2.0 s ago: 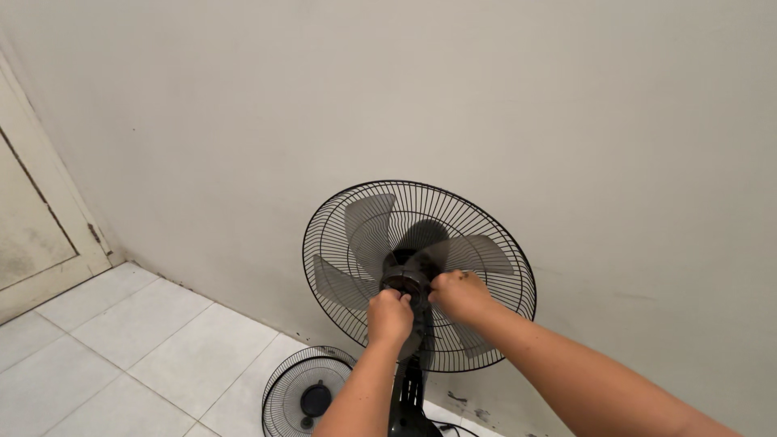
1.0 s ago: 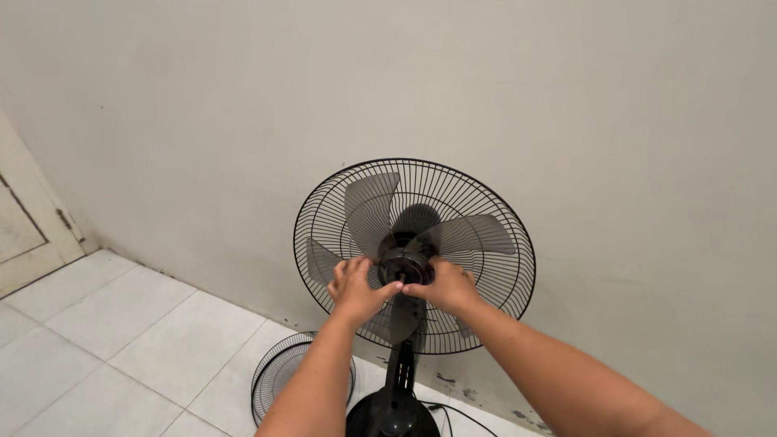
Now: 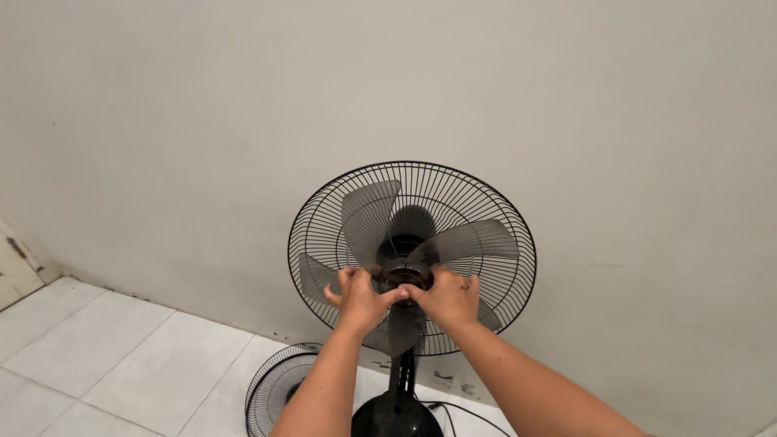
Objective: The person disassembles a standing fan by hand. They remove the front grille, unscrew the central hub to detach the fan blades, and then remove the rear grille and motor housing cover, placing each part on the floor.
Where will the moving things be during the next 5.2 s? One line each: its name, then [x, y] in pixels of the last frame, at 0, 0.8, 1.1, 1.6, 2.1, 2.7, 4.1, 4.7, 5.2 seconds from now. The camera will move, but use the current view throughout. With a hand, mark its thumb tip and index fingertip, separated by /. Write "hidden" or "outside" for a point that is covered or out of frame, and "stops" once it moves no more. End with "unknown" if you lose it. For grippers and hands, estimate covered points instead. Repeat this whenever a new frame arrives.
translucent grey five-blade fan propeller: [406, 278] [402, 276] [407, 284] [405, 286] [375, 287] [295, 299] [183, 295] [251, 329] [296, 370]
left hand: [408, 295]/[375, 274] [392, 292]/[373, 278] [380, 282]/[373, 274] [363, 268]/[365, 267] [313, 291]/[301, 271] [241, 378]/[240, 377] [127, 350]/[133, 353] [195, 359]/[193, 354] [237, 383]/[245, 382]
right hand: [402, 291]/[428, 284] [398, 293]/[425, 282] [405, 298]/[429, 287] [404, 301]/[427, 289] [379, 299]/[400, 295] [307, 302]/[319, 322] [250, 322]/[245, 324] [290, 356]/[287, 357] [325, 390]/[322, 391]

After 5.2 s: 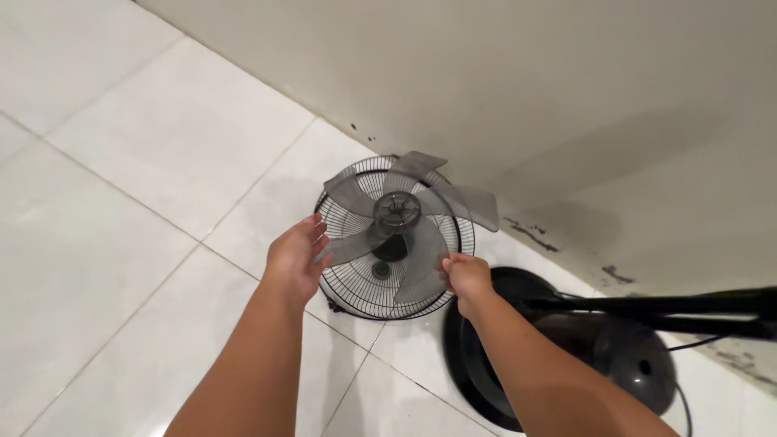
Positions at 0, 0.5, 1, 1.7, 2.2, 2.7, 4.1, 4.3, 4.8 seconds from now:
translucent grey five-blade fan propeller: [397, 211] [397, 217] [397, 253] stops
left hand: [310, 222]/[320, 218] [331, 229]/[335, 223] [326, 239]/[331, 230] [338, 203]/[341, 197] unknown
right hand: [444, 260]/[437, 259] [430, 254]/[428, 250] [434, 260]/[433, 252] [477, 213]/[461, 206] unknown

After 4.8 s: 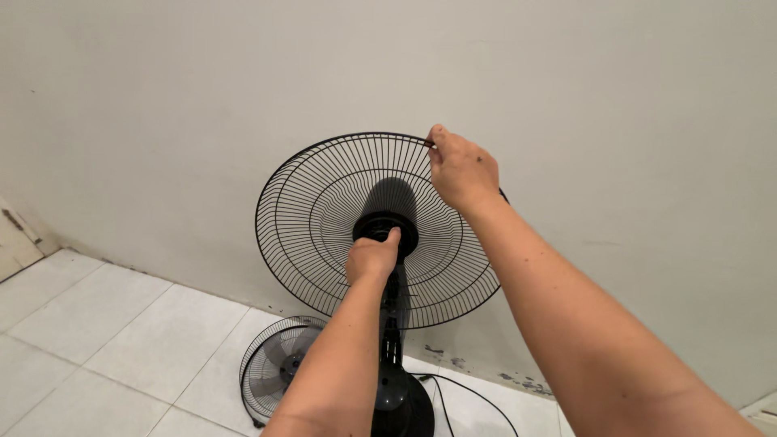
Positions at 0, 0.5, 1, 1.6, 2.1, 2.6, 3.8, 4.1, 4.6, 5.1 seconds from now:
left hand: [399, 229]/[376, 252] [398, 232]/[377, 254] [395, 235]/[369, 255] [369, 227]/[388, 258] [373, 227]/[353, 244] [391, 232]/[356, 246] [394, 237]/[358, 240] [366, 231]/[375, 252] [387, 230]/[361, 241] [397, 243]/[364, 234]
right hand: [435, 148]/[435, 143] [435, 152]/[434, 146] [430, 152]/[433, 147] [430, 149]/[433, 149] [432, 150]/[432, 143] [432, 153]/[434, 146] [435, 162]/[434, 143] [432, 163]/[432, 138] stops

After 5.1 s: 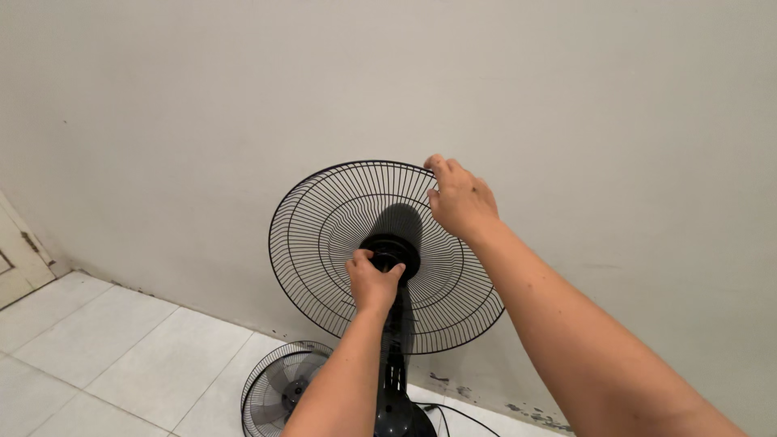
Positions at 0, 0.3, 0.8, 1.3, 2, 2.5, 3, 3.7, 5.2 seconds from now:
left hand: [401, 265]/[370, 257] [384, 251]/[369, 273] [371, 252]/[377, 279] [376, 243]/[362, 265] [391, 248]/[358, 251] [404, 259]/[363, 243] [379, 246]/[364, 270] [405, 262]/[373, 238] [409, 265]/[376, 243]
right hand: [433, 191]/[432, 168] [436, 197]/[433, 165] [436, 199]/[430, 165] [436, 202]/[430, 167] [435, 203]/[429, 168] [435, 205]/[430, 169] [435, 208]/[429, 170] [444, 215]/[430, 162] [423, 217]/[393, 171]

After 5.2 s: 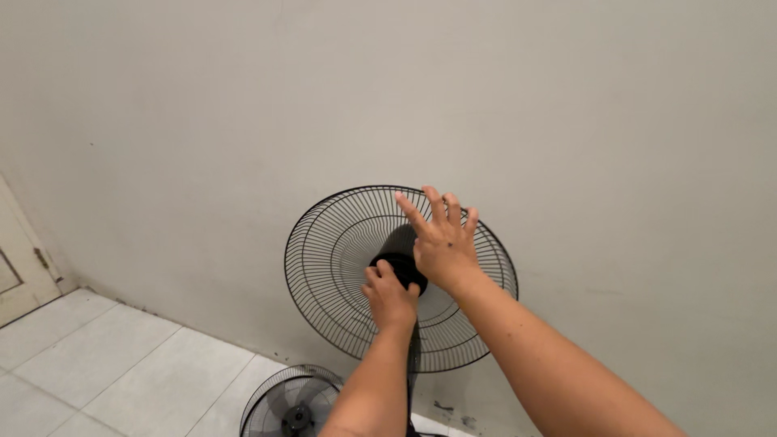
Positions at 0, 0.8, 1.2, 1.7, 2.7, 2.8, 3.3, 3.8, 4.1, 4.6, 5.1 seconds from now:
left hand: [415, 288]/[382, 266] [408, 276]/[374, 281] [399, 270]/[369, 270] [404, 271]/[373, 277] [414, 271]/[383, 273] [417, 282]/[384, 273] [400, 301]/[395, 275] [392, 266]/[381, 294] [404, 275]/[377, 278] [403, 269]/[377, 281] [404, 294]/[377, 273]
right hand: [429, 241]/[400, 197] [433, 239]/[411, 194] [430, 243]/[406, 199] [430, 241]/[407, 199] [431, 242]/[418, 204] [432, 241]/[418, 205] [431, 241]/[418, 203] [430, 244]/[415, 203] [428, 244]/[413, 205] stops

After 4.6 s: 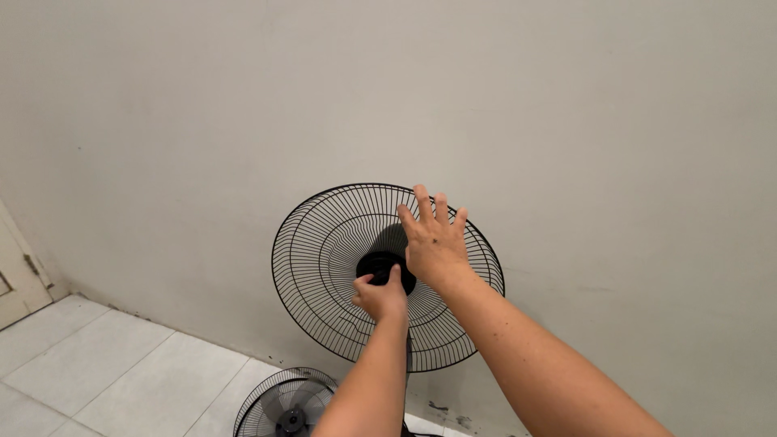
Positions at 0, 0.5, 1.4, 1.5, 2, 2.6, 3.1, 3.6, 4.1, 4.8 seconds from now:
black plastic ring lock nut: [381, 274] [382, 283] [347, 287] [340, 285] [272, 303] [190, 349] [217, 394] [261, 421] outside outside
left hand: [395, 266]/[370, 278] [397, 291]/[369, 270] [331, 278]/[349, 278] [322, 277]/[338, 276] [250, 312]/[255, 306] [175, 352]/[181, 353] [206, 400]/[213, 398] [244, 433]/[253, 429] outside [257, 435]/[260, 430]
right hand: [417, 245]/[404, 208] [419, 242]/[403, 205] [390, 249]/[377, 228] [369, 265]/[356, 240] [292, 291]/[289, 289] [219, 344]/[219, 344] [242, 394]/[243, 395] [281, 420]/[286, 420] outside [293, 429]/[297, 426]

